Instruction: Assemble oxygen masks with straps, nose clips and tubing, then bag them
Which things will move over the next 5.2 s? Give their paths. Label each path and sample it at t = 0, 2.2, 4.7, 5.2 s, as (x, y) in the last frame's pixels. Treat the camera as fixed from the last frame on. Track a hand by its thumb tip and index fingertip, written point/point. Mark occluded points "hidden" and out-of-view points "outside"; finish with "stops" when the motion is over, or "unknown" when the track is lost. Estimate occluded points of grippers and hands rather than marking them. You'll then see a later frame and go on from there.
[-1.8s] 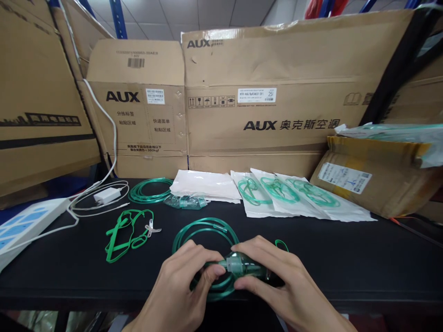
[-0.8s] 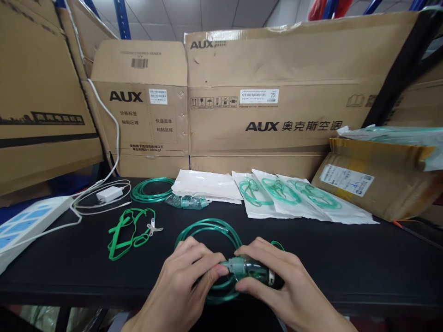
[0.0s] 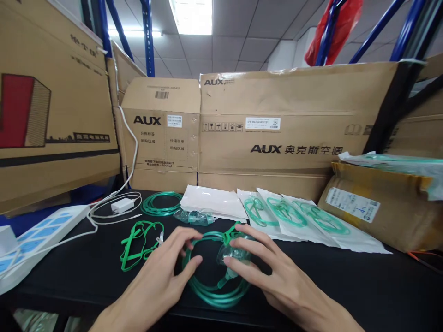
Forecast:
clear green oxygen mask with strap: (235, 254) (249, 241) hidden hidden
coiled green tubing: (216, 271) (252, 281) hidden hidden
white packaging pouch: (213, 201) (213, 201) (231, 191) (238, 233)
left hand: (196, 254)/(202, 239) (245, 262)/(240, 255) (251, 210)/(248, 205) (251, 245)/(245, 263)
right hand: (256, 255)/(224, 260) (256, 269)/(265, 286) unknown

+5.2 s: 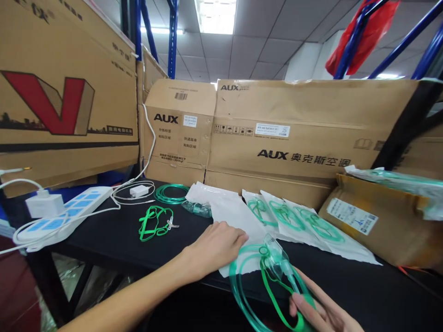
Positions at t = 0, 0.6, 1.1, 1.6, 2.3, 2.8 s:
clear green oxygen mask with strap: hidden (265, 251) (265, 250) (260, 240) (243, 233) (242, 231)
coiled green tubing: hidden (265, 298) (260, 272) (266, 268) (256, 274) (254, 261)
white packaging pouch: (237, 226) (241, 217) (240, 228) (234, 223) (235, 230) (237, 230)
left hand: (246, 235)/(240, 249) (263, 257)/(271, 246) (260, 237)/(271, 238) (261, 243)/(269, 250) (262, 246)/(271, 262) (261, 246)/(271, 261)

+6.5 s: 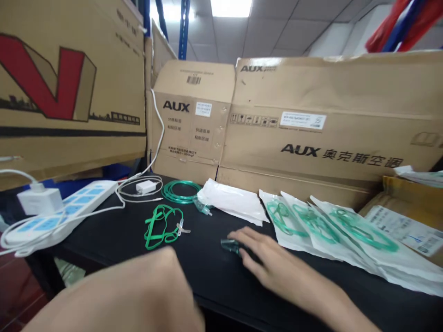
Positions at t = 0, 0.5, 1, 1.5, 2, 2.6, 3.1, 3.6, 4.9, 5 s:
clear green oxygen mask: (233, 246) (259, 269) (258, 271) (258, 273) (267, 279) (273, 292) (279, 275) (279, 282) (282, 288) (282, 288)
silver nose clip: hidden hidden (217, 253) (220, 257) (234, 262) (239, 267) (252, 249) (254, 260) (261, 285) (261, 285)
right hand: (241, 251)/(228, 235) (261, 282)/(246, 253) (257, 288)/(248, 251) (256, 288)/(246, 256) (256, 287)/(250, 269) (256, 301)/(247, 277) (261, 283)/(259, 261) (273, 281)/(254, 255) (266, 285)/(269, 291) (265, 285)/(266, 289)

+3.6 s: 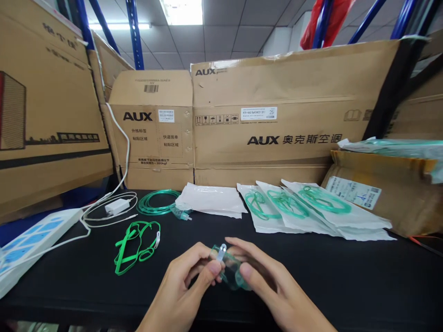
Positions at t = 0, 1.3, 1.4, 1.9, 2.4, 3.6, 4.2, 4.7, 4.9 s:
clear green oxygen mask: (233, 268) (239, 273) (239, 274) (237, 276) (229, 282) (223, 294) (224, 287) (223, 295) (224, 298)
silver nose clip: (221, 253) (231, 275) (230, 276) (232, 281) (229, 299) (232, 319) (231, 312) (231, 318) (233, 321)
left hand: (220, 260)/(222, 277) (221, 272)/(235, 279) (220, 271)/(233, 281) (221, 273)/(230, 285) (221, 292)/(228, 299) (217, 306)/(225, 315) (217, 301)/(225, 313) (223, 305)/(226, 313) (224, 307)/(227, 316)
right hand: (236, 268)/(223, 248) (231, 275)/(238, 279) (231, 274)/(235, 278) (232, 284)/(234, 287) (231, 305)/(235, 303) (232, 316)/(231, 331) (233, 309)/(227, 321) (231, 316)/(226, 330) (232, 321)/outside

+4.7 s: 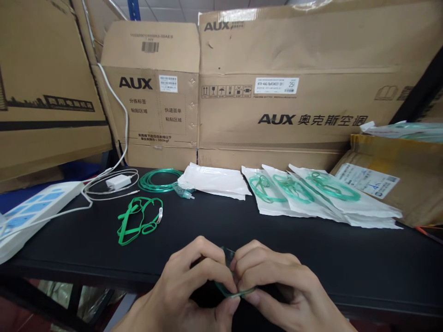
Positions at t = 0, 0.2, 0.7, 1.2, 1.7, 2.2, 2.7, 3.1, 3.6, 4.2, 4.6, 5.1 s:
clear green oxygen mask: (230, 272) (231, 275) (241, 276) (243, 282) (247, 270) (250, 272) (245, 280) (245, 278) (243, 282) (242, 287) (241, 289) (244, 286)
silver nose clip: (239, 294) (241, 297) (247, 292) (250, 302) (249, 288) (250, 291) (248, 305) (253, 301) (254, 305) (254, 308) (252, 311) (251, 301)
left hand: (229, 281)/(233, 289) (230, 283)/(234, 292) (245, 294)/(243, 276) (247, 294)/(242, 285) (230, 278)/(246, 278) (223, 274)/(242, 285) (215, 277)/(235, 295) (234, 295)/(244, 294) (236, 297)/(240, 301) (240, 287)/(244, 290) (239, 288)/(243, 283) (225, 278)/(243, 301)
right hand: (240, 293)/(234, 306) (240, 298)/(234, 310) (243, 304)/(247, 297) (241, 303)/(243, 311) (244, 288)/(249, 295) (245, 287)/(246, 294) (240, 299)/(241, 311) (241, 311)/(252, 310) (243, 306)/(248, 316) (245, 312)/(242, 321) (245, 312)/(241, 328) (238, 295)/(250, 319)

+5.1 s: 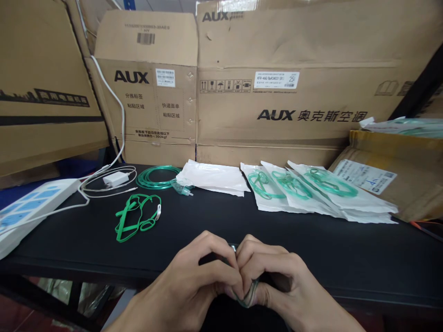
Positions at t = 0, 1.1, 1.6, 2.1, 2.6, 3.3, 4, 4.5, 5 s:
clear green oxygen mask: (242, 281) (226, 245) (224, 243) (222, 242) (222, 242) (222, 243) (265, 232) (264, 231) (262, 225)
silver nose clip: (249, 296) hidden hidden (216, 238) (215, 239) (216, 238) (257, 227) (256, 226) (256, 213)
green elastic strap: (134, 217) (134, 217) (134, 217) (130, 209) (123, 164) (140, 120) (234, 217) (218, 213) (206, 210)
knotted green elastic strap: hidden (144, 221) (144, 221) (144, 221) (124, 197) (138, 201) stops
left hand: (224, 274)/(241, 296) (223, 239)/(220, 258) (172, 205)/(174, 212) (123, 197)/(125, 203) (117, 142)/(118, 145) (138, 100)/(135, 100) (220, 214)/(221, 218) (223, 240)/(247, 240) (230, 231)/(238, 242)

